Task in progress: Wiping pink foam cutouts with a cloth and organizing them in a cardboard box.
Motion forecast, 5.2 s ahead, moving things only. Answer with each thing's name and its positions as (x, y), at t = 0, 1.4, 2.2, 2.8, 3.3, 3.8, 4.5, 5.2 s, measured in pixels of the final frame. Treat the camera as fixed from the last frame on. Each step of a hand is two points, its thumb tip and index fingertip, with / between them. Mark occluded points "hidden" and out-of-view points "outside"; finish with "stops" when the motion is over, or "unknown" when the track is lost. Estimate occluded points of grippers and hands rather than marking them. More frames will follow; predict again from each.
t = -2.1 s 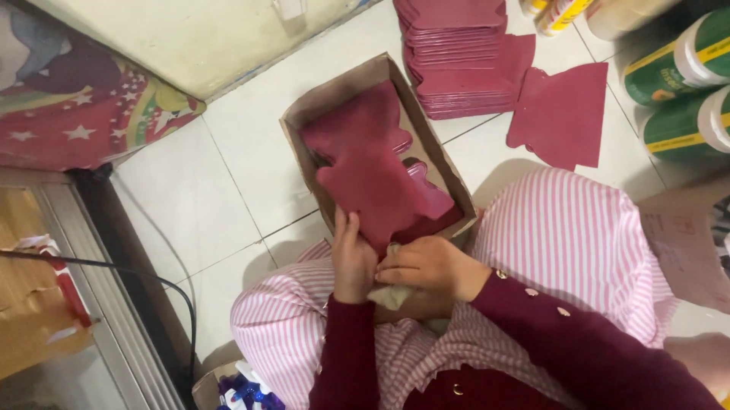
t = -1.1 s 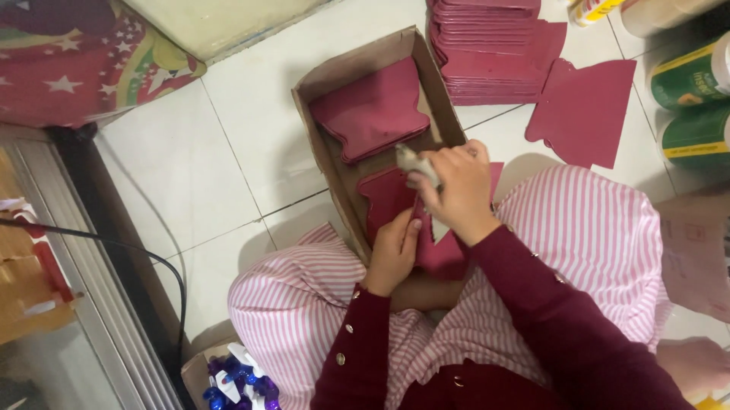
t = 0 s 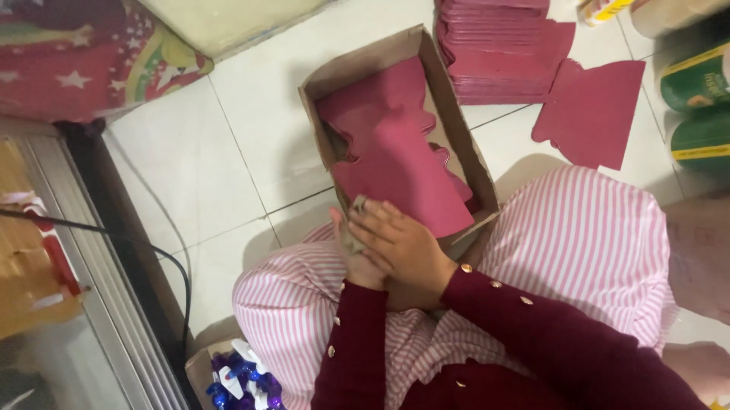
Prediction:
beige wiping cloth: (355, 231) (473, 184) (567, 134) (381, 198) (460, 149) (413, 250) (380, 213) (462, 147)
pink foam cutout: (401, 188) (400, 174) (433, 202) (411, 175) (417, 200) (405, 194) (435, 177) (422, 212)
left hand: (334, 209)/(365, 200) (378, 191)/(343, 169) (402, 204)/(397, 185) (361, 202)/(380, 198) (372, 204)/(405, 193) (316, 210)/(344, 164) (360, 208)/(394, 193) (368, 210)/(404, 192)
right hand: (358, 250)/(347, 227) (473, 163)/(471, 162) (603, 140)/(629, 134) (372, 237)/(367, 203) (460, 146)/(458, 129) (438, 251)/(409, 242) (374, 219)/(374, 171) (455, 142)/(466, 129)

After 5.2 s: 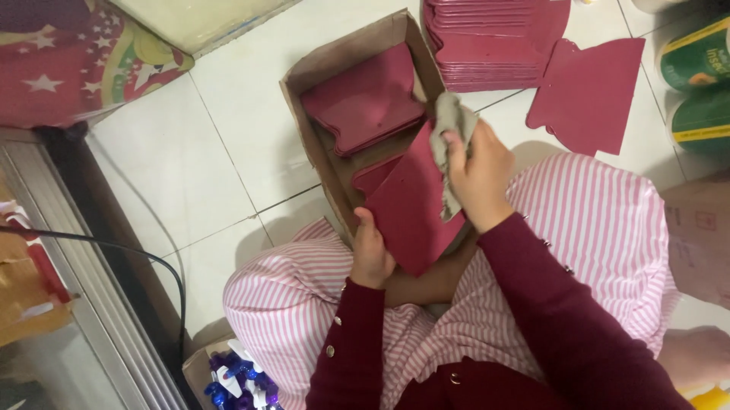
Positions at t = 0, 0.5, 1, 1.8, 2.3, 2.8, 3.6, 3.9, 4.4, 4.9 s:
beige wiping cloth: (452, 139) (426, 142) (354, 201) (421, 253) (467, 224) (456, 170) (521, 135) (526, 141) (442, 258) (409, 190)
pink foam cutout: (413, 207) (392, 203) (420, 192) (368, 178) (404, 173) (411, 187) (433, 195) stops
pink foam cutout: (584, 93) (584, 93) (584, 93) (584, 93) (584, 93) (584, 93) (589, 87) (579, 91) (433, 150) (425, 160)
left hand: (357, 208)/(394, 187) (323, 212)/(349, 172) (327, 207)/(369, 182) (296, 208)/(282, 177) (466, 260)/(392, 195) (365, 190)/(365, 173) (402, 212)/(381, 161) (408, 214)/(384, 167) (401, 207)/(385, 155) (382, 191)/(372, 171)
right hand: (443, 134)/(455, 120) (447, 153)/(434, 129) (366, 216)/(343, 209) (422, 232)/(406, 232) (435, 196)/(424, 169) (441, 160)/(445, 152) (519, 124)/(550, 120) (541, 120)/(553, 117) (456, 226)/(456, 175) (405, 228)/(401, 187)

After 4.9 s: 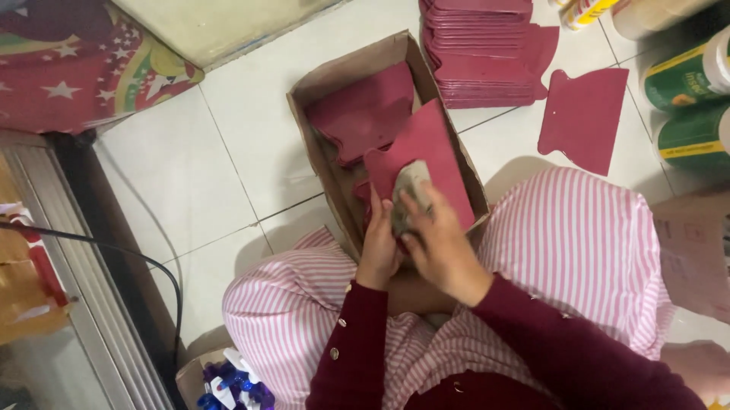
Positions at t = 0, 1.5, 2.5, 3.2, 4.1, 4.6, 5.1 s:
beige wiping cloth: (409, 196) (415, 152) (376, 183) (444, 180) (477, 138) (448, 144) (395, 159)
pink foam cutout: (424, 169) (415, 202) (356, 159) (366, 171) (375, 167) (407, 197) (346, 181)
left hand: (383, 198)/(374, 179) (415, 225)/(415, 191) (324, 205)/(352, 174) (326, 203)/(346, 179) (350, 196)/(331, 174) (375, 198)/(369, 178) (319, 200)/(309, 185)
right hand: (405, 233)/(402, 192) (427, 156)/(406, 135) (390, 201)/(375, 162) (421, 170)/(444, 186) (525, 108)/(495, 120) (485, 133)/(455, 157) (391, 183)/(402, 183)

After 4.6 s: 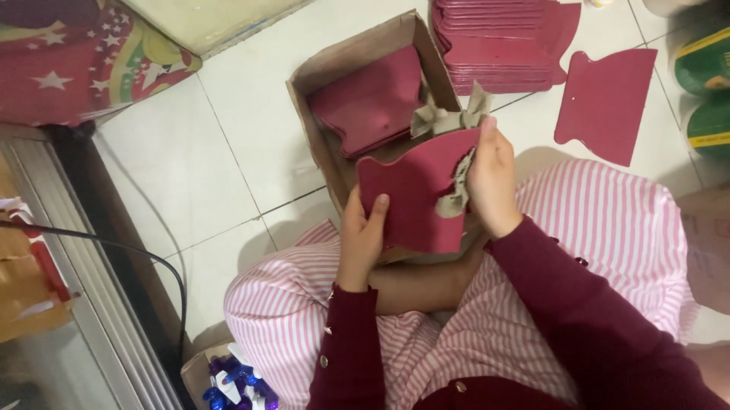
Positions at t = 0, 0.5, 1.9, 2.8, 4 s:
beige wiping cloth: (459, 137) (402, 153) (342, 258) (419, 132) (456, 134)
pink foam cutout: (414, 194) (349, 176) (408, 197) (419, 222) (387, 203)
left hand: (381, 195)/(374, 173) (320, 197)/(310, 181) (321, 207)/(364, 184) (350, 197)/(394, 175) (314, 206)/(331, 188)
right hand: (499, 124)/(466, 151) (398, 178)/(409, 178) (362, 272)/(342, 251) (440, 151)/(431, 111) (456, 130)/(452, 146)

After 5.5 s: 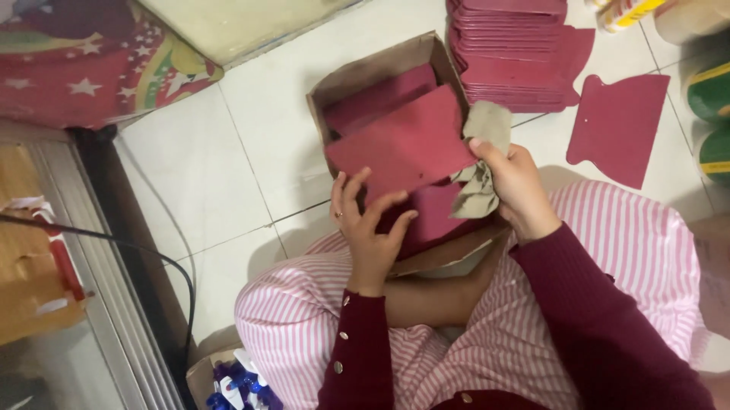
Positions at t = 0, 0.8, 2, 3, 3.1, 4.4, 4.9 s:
beige wiping cloth: (482, 157) (441, 148) (614, 100) (601, 110) (596, 112) (553, 229) (421, 188)
pink foam cutout: (401, 146) (385, 113) stops
pink foam cutout: (617, 129) (617, 129) (576, 151) (570, 154) (558, 160) (584, 182) (456, 207)
left hand: (415, 208)/(401, 194) (409, 202)/(394, 174) (418, 209)/(410, 185) (419, 203)/(413, 183) (419, 203)/(413, 182) (466, 253)/(461, 204) (384, 224)/(411, 213)
right hand: (473, 141)/(468, 156) (432, 134)/(441, 127) (591, 129)/(638, 99) (575, 145)/(623, 110) (570, 139)/(618, 117) (553, 220)/(553, 210) (406, 234)/(415, 162)

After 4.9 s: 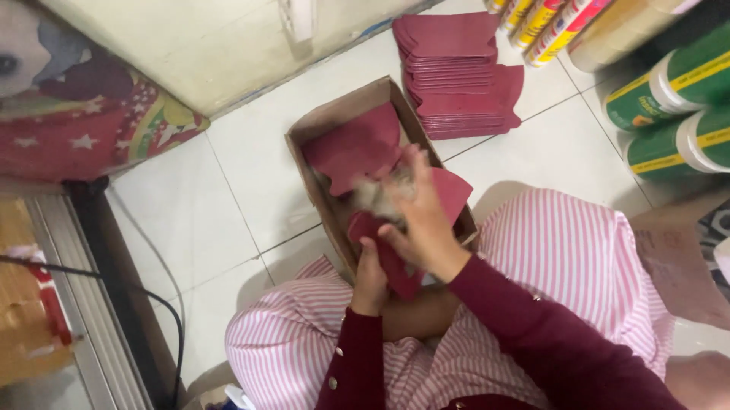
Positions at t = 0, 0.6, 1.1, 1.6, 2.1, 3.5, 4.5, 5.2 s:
beige wiping cloth: (383, 194) (415, 152) (347, 225) (352, 260) (431, 161) (398, 174) (401, 174) (347, 213)
pink foam cutout: (424, 216) (392, 224) (376, 200) (370, 196) (399, 221) (420, 227) (367, 209) (386, 201)
left hand: (362, 238)/(387, 227) (352, 230)/(390, 216) (301, 227)/(341, 201) (310, 229)/(313, 202) (339, 233)/(355, 202) (403, 240)/(403, 215) (334, 232)/(357, 206) (354, 221)/(355, 204)
right hand: (374, 232)/(378, 174) (421, 166)/(414, 143) (347, 259)/(332, 244) (356, 269)/(361, 258) (455, 144)/(440, 153) (398, 171)/(403, 169) (408, 174)/(395, 153) (351, 261)/(332, 223)

